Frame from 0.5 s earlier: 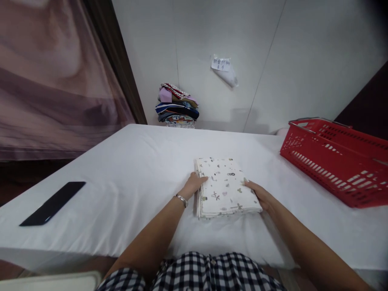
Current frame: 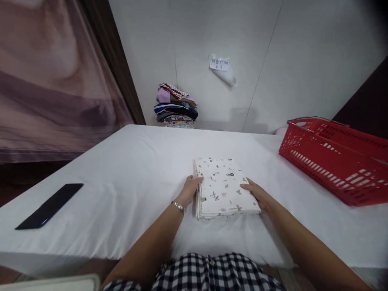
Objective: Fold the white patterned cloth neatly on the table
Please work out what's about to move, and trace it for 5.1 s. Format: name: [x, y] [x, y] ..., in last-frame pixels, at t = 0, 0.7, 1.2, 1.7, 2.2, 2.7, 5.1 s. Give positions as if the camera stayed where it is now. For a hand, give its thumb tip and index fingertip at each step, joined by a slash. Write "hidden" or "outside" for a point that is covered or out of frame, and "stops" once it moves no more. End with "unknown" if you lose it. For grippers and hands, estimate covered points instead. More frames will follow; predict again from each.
white patterned cloth: [224, 188] [220, 186] [218, 183] [229, 187] [233, 186] [238, 178] hidden
left hand: [204, 177]/[193, 175] [208, 176]/[197, 166] [215, 176]/[202, 162] [226, 182]/[215, 166] [226, 184]/[219, 167] [219, 198]/[224, 194] [198, 187]/[197, 185]
right hand: [241, 187]/[238, 178] [237, 179]/[232, 163] [218, 179]/[217, 167] [223, 183]/[226, 178] [230, 181]/[231, 178] [242, 174]/[238, 172] [240, 192]/[233, 187]

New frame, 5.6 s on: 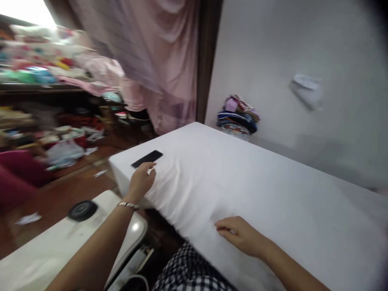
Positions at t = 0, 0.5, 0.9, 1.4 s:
black smartphone: [148, 158] [150, 160] [151, 164] [217, 163]
left hand: [154, 170]/[157, 165] [148, 161]/[142, 158] [157, 163]/[148, 161] [223, 158]/[220, 159]
right hand: [221, 232]/[216, 237] [198, 225]/[195, 228] [200, 222]/[197, 224] [247, 175]/[245, 169]

